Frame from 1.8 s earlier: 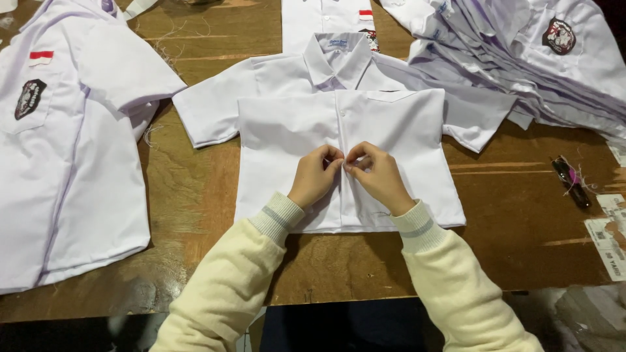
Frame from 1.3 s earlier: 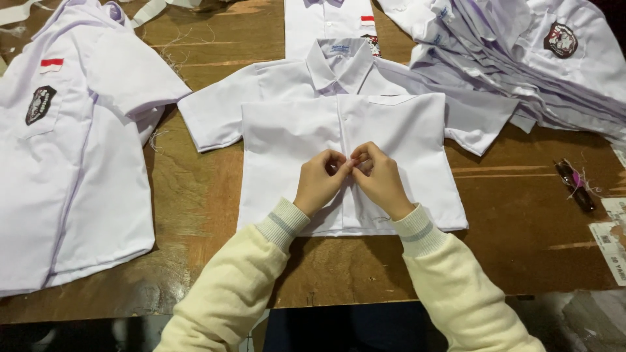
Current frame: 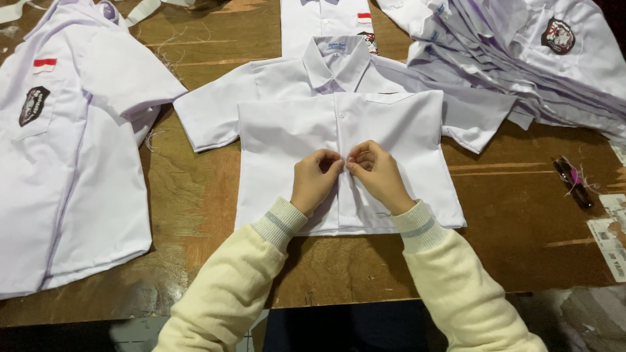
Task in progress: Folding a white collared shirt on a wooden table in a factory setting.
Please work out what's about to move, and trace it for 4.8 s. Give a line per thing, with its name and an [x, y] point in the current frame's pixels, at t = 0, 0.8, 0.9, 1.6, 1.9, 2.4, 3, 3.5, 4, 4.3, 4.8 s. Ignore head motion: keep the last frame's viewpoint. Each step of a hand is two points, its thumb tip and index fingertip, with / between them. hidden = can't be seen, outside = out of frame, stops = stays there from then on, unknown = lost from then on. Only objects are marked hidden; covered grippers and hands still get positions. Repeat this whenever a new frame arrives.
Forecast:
left hand: [342, 162]/[340, 158] [342, 169]/[331, 152] [343, 166]/[331, 152] [342, 170]/[330, 155] [343, 170]/[330, 156] [345, 170]/[327, 156] stops

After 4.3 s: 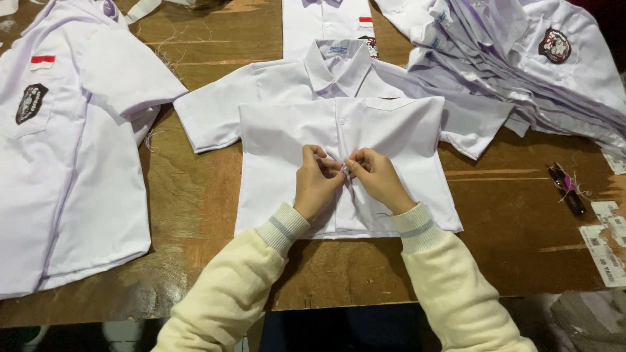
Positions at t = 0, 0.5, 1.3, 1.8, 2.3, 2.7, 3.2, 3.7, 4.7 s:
white collared shirt: [341, 143] [341, 143] [341, 143] [341, 143] [340, 143] [341, 143] [341, 144] [341, 143] [349, 163]
left hand: [345, 174]/[325, 157] [342, 173]/[323, 157] [340, 173]/[324, 158] [343, 170]/[326, 155] [342, 169]/[326, 159] [345, 169]/[328, 160] [345, 170]/[330, 161] [344, 165]/[332, 156] [242, 175]/[224, 165]
right hand: [347, 161]/[348, 162] [348, 161]/[348, 163] [348, 161]/[349, 163] [346, 169]/[346, 159] [347, 167]/[346, 160] [344, 169]/[347, 162] [350, 170]/[348, 162] [360, 153]/[359, 150] [458, 178]/[467, 177]

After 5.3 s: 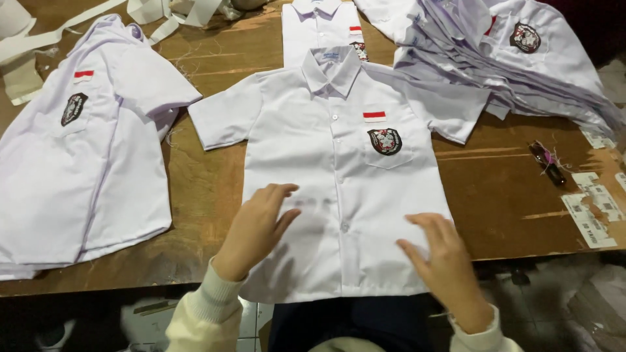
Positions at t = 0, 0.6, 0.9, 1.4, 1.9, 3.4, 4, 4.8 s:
white collared shirt: [338, 166] [338, 165] [337, 165] [336, 163] [336, 164] [336, 165] [335, 164] [344, 145]
left hand: [299, 211]/[294, 192] [334, 207]/[348, 182] [329, 207]/[348, 183] [340, 210]/[347, 183] [339, 209]/[349, 184] [339, 208]/[349, 185] [340, 206]/[348, 183] [334, 152]/[344, 134]
right hand: [398, 244]/[409, 222] [354, 283]/[342, 274] [348, 291]/[337, 281] [357, 257]/[354, 240] [343, 235]/[342, 222] [348, 225]/[352, 226] [384, 202]/[388, 202] [413, 133]/[421, 113]

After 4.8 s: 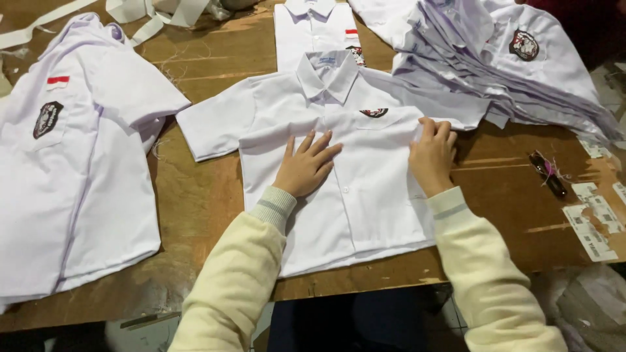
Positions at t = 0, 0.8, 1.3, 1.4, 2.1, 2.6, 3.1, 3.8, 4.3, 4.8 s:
left hand: [332, 164]/[342, 146] [327, 167]/[341, 149] [329, 177]/[331, 173] [325, 184]/[324, 178] [317, 200]/[312, 197] [297, 175]/[293, 177] [144, 133]/[147, 119] [347, 185]/[344, 176] [350, 191]/[342, 183] [348, 189]/[343, 187]
right hand: [413, 145]/[422, 124] [348, 190]/[353, 186] [349, 183]/[350, 179] [345, 192]/[346, 183] [349, 180]/[356, 181] [356, 170]/[357, 172] [374, 149]/[371, 153] [349, 188]/[356, 185] [351, 182]/[357, 181] [358, 171]/[364, 169]

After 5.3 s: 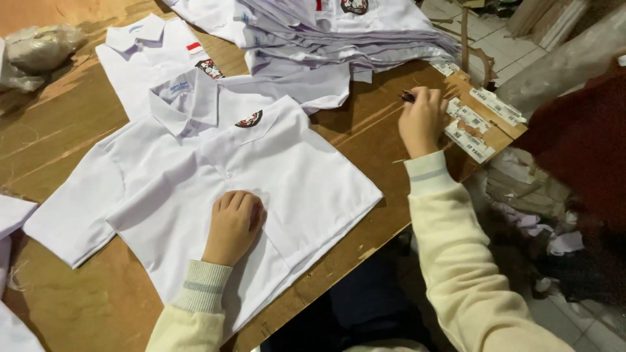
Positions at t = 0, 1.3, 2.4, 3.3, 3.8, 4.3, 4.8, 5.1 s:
black and pink thread snips: [411, 98] [403, 94] [264, 200] [259, 201] [258, 202] [258, 203] [258, 194] [288, 136]
left hand: [260, 211]/[256, 207] [252, 205]/[250, 200] [249, 202]/[241, 199] [252, 203]/[240, 204] [253, 204]/[241, 204] [254, 204]/[241, 205] [240, 194]/[229, 199] [238, 191]/[224, 198]
right hand: [407, 106]/[414, 96] [420, 88]/[405, 90] [270, 207]/[270, 197] [265, 205]/[268, 197] [266, 207]/[268, 200] [268, 208]/[268, 200] [265, 199]/[267, 188] [289, 137]/[298, 128]

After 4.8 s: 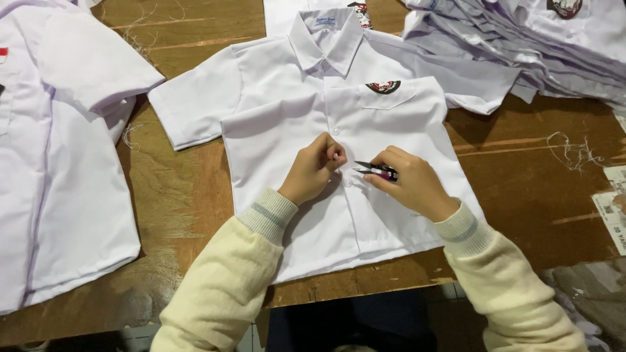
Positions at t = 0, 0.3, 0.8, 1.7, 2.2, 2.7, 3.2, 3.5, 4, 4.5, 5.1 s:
white collared shirt: [338, 139] [338, 139] [338, 139] [338, 139] [338, 139] [338, 139] [338, 139] [338, 139] [344, 151] [346, 175] [347, 184]
black and pink thread snips: [378, 171] [438, 127] [532, 149] [554, 170] stops
left hand: [343, 159]/[332, 159] [342, 155]/[327, 155] [341, 158]/[326, 158] [363, 159]/[343, 151] [367, 163]/[355, 154] [329, 154]/[348, 135] [264, 123]/[267, 105] [226, 105]/[217, 123] [251, 127]/[238, 139] [239, 229]/[229, 215] [271, 176]/[268, 156]
right hand: [368, 177]/[374, 166] [424, 126]/[437, 120] [512, 150]/[528, 149] [364, 168]/[364, 154] [370, 162]/[370, 162] [544, 105]/[537, 114] [562, 117]/[546, 132] [501, 127]/[497, 117] [451, 128]/[453, 132] [477, 216]/[488, 176] [432, 165]/[436, 131]

